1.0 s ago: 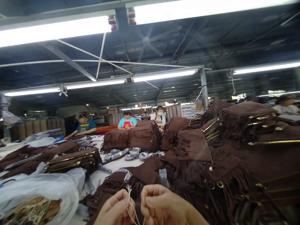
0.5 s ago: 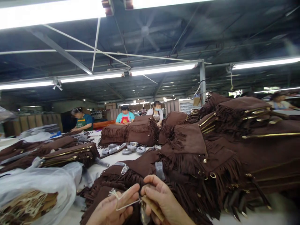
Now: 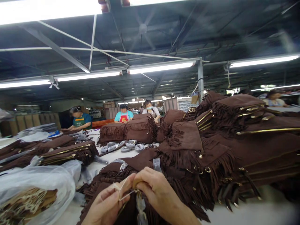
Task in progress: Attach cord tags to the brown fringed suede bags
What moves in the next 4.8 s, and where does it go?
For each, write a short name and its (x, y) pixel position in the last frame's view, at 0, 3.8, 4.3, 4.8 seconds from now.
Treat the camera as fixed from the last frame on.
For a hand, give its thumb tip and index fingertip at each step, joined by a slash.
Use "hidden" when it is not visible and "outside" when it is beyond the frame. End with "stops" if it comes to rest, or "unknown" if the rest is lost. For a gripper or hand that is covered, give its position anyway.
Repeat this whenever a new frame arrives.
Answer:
coiled strap in clear wrap: hidden (103, 159) (93, 183) (95, 181)
plastic bag of cord tags: (32, 197) (32, 197) (32, 197) outside
right hand: (137, 182)/(134, 190) (101, 162)/(93, 159) (92, 192)/(85, 200) unknown

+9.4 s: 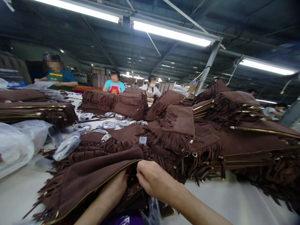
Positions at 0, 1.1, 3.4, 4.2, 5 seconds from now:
brown fringed suede bag: (98, 184) (103, 183) (109, 171) (125, 172) (124, 173)
coiled strap in clear wrap: (67, 147) (67, 147) (74, 162) (92, 173) (86, 170)
left hand: (128, 171)/(133, 162) (126, 174)/(133, 170) (71, 162)/(76, 164) (121, 168)/(124, 174) (118, 156)/(120, 160)

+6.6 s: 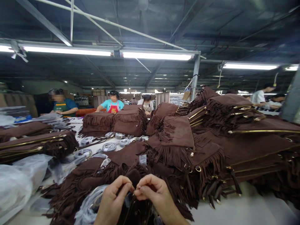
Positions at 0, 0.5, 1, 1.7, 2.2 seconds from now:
brown fringed suede bag: (133, 200) (132, 202) (132, 204) (129, 206) (129, 205)
left hand: (131, 183)/(132, 191) (135, 191)/(136, 200) (134, 191)/(134, 202) (134, 194)/(134, 205) (132, 192)/(132, 203)
right hand: (139, 187)/(139, 187) (138, 186)/(137, 191) (137, 188)/(138, 195) (137, 191)/(136, 201) (137, 191)/(136, 203)

